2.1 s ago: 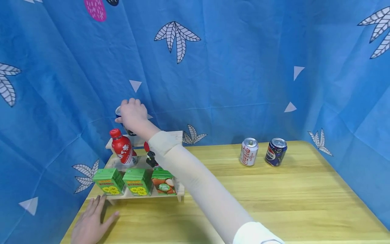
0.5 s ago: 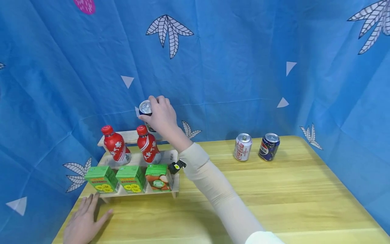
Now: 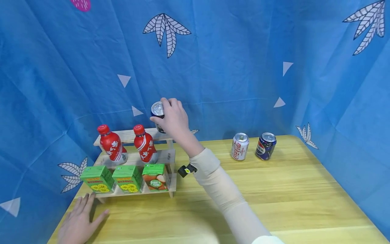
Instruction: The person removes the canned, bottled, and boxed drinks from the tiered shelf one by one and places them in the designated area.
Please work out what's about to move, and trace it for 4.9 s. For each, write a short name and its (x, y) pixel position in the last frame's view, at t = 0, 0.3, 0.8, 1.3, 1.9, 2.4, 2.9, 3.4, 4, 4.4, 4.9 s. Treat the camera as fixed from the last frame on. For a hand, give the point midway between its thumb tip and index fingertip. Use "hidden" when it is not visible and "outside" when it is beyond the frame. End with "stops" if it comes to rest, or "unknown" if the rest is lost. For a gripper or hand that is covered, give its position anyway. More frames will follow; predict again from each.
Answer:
dark blue Pepsi can: (161, 117) (170, 119) (184, 127) (197, 137) (206, 144) (208, 147) (210, 148) stops
right hand: (158, 109) (168, 110) (183, 119) (194, 130) (204, 136) (206, 138) (209, 140) (212, 138) (212, 139) (211, 135) (199, 129)

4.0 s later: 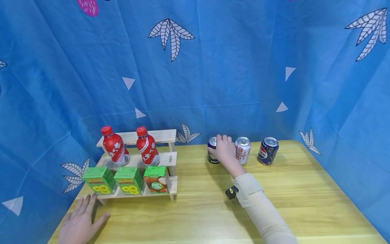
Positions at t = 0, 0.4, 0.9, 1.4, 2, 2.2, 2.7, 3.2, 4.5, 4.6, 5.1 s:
red drink bottle: (147, 147) (147, 147) (147, 147) (147, 147) (147, 147) (147, 147) (147, 147) (147, 147) (151, 146) (152, 146) (162, 145)
right hand: (214, 142) (213, 139) (201, 132) (182, 134) (161, 142) (155, 142) (148, 143) (146, 143) (149, 144) (150, 144) (161, 143)

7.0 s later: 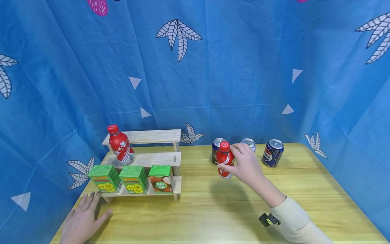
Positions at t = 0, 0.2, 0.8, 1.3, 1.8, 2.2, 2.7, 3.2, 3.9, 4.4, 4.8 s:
red drink bottle: (225, 160) (230, 163) (242, 166) (254, 164) (262, 164) (266, 164) stops
right hand: (224, 157) (229, 159) (242, 163) (254, 163) (262, 161) (266, 161) (267, 161) (266, 160) (269, 159) (272, 156) (272, 152)

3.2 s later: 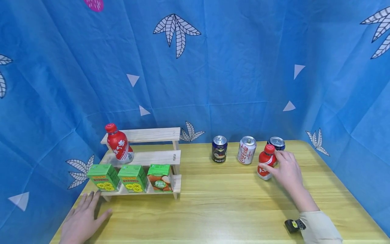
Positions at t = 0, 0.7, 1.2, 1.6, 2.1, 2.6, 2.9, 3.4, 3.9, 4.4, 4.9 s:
right hand: (267, 158) (270, 158) (273, 154) (273, 150) (257, 146) (232, 145) (216, 146) (191, 150) (166, 147) (141, 143) (125, 137)

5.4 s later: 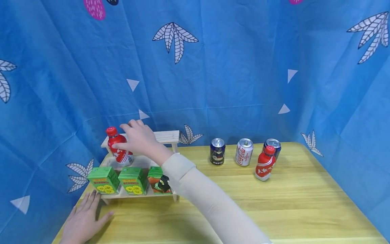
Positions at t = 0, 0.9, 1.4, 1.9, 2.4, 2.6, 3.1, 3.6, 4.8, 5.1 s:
red drink bottle: (119, 147) (120, 147) (120, 146) (120, 146) (118, 145) (120, 144) (132, 138) (147, 133) (198, 140) (210, 147)
right hand: (120, 137) (120, 143) (119, 144) (119, 145) (118, 144) (120, 142) (131, 137) (146, 131) (197, 139) (209, 146)

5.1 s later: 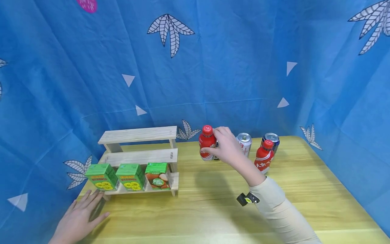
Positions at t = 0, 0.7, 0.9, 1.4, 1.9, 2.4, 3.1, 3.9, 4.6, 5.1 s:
red drink bottle: (208, 143) (221, 158) (225, 161) (230, 162) stops
right hand: (207, 142) (221, 156) (225, 159) (230, 159) (231, 157) (232, 154) (233, 149) (214, 151) (189, 166) (174, 169)

